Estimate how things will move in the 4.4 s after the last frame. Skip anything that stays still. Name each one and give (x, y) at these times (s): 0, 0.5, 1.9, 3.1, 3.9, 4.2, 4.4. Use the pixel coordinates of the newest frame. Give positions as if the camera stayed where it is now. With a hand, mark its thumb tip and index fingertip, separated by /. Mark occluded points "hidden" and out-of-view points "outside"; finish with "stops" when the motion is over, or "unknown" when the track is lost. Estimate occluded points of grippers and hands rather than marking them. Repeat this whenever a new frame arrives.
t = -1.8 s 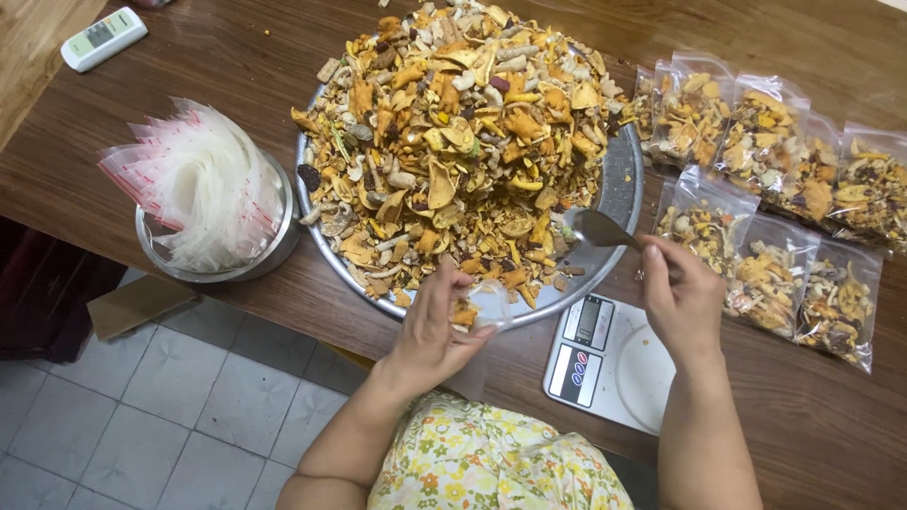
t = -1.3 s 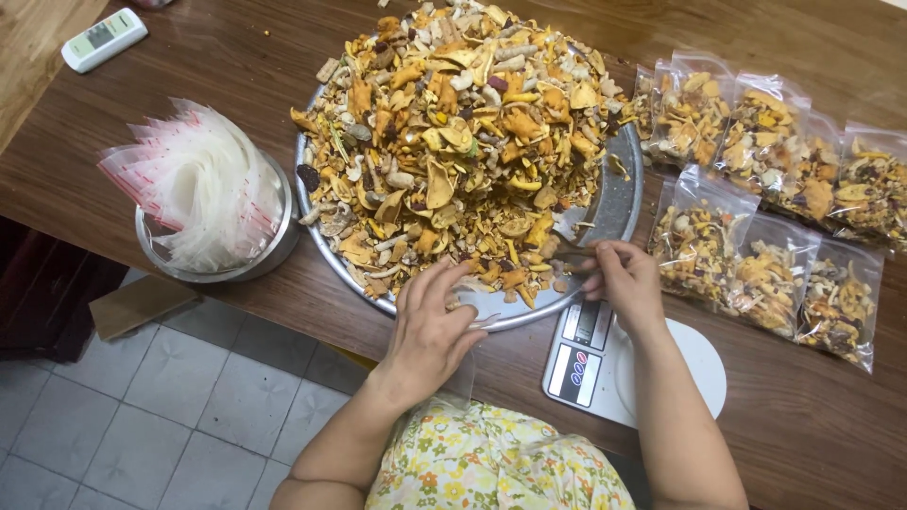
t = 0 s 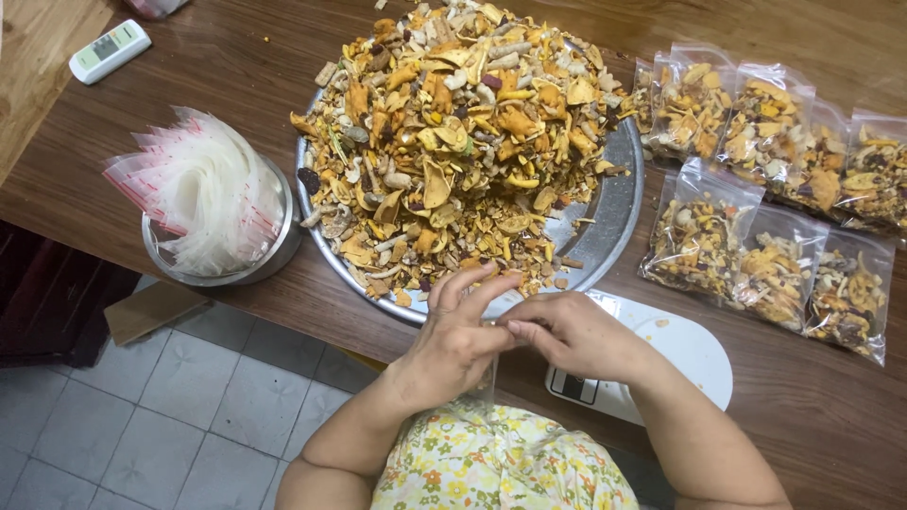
metal spoon: hidden (518, 329) (554, 243) (620, 202) (571, 235) (554, 240) (557, 240)
small clear zip bag: (480, 368) (478, 361) (468, 322) (472, 303) stops
left hand: (518, 339)/(515, 345) (489, 342)/(481, 340) (459, 313)/(473, 310) (460, 304)/(470, 302) (465, 307)/(477, 308) stops
right hand: (511, 327)/(508, 340) (548, 344)/(532, 324) (586, 226)/(571, 229) (673, 210)/(654, 209) (607, 226)/(593, 226) (593, 226)/(578, 228) (603, 227)/(588, 228)

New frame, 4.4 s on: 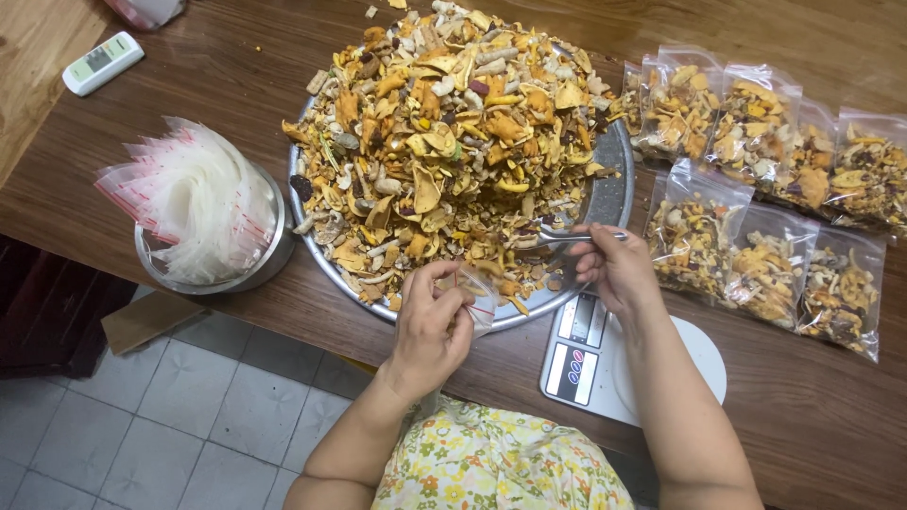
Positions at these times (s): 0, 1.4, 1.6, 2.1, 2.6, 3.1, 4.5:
metal spoon: (554, 238) (560, 255) (547, 255) (554, 242) (488, 316) (545, 306) (541, 266)
small clear zip bag: (472, 303) (458, 305) (460, 306) (467, 306) (473, 311) (444, 303) (464, 297)
left hand: (459, 308)/(470, 309) (449, 311)/(457, 309) (452, 310)/(459, 309) (458, 311)/(466, 308) (471, 314)/(479, 315) (441, 315)/(450, 316) (468, 300)/(477, 302)
right hand: (599, 224)/(584, 226) (581, 243)/(573, 254) (573, 234)/(558, 241) (599, 225)/(581, 230) (509, 317)/(496, 310) (584, 270)/(582, 289) (591, 230)/(579, 246)

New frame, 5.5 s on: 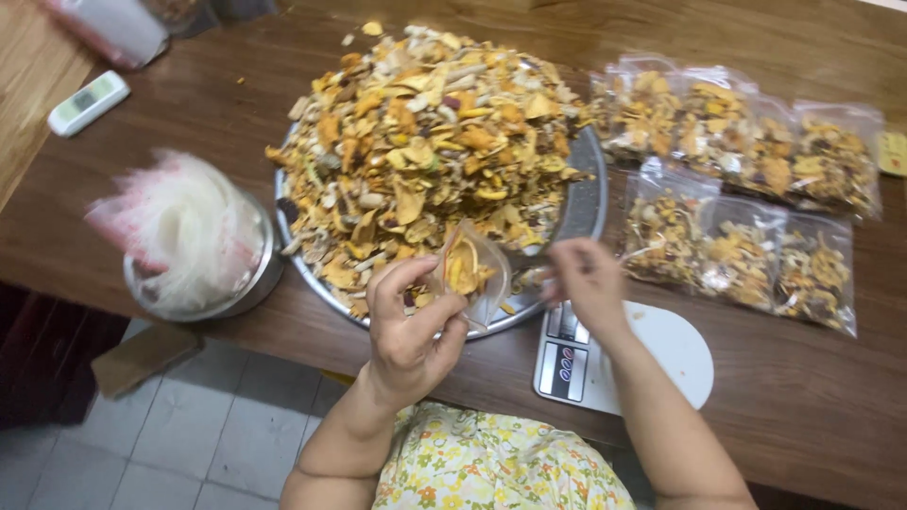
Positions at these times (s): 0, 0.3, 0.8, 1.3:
metal spoon: (530, 261) (549, 274) stops
small clear zip bag: (466, 279) (500, 298) (588, 329) (662, 342)
left hand: (462, 312)/(466, 299) (500, 326)/(506, 317) (573, 354)/(596, 330) (543, 334)/(552, 314)
right hand: (560, 248)/(550, 249) (563, 275)/(574, 247) (641, 342)/(627, 325) (773, 370)/(748, 358)

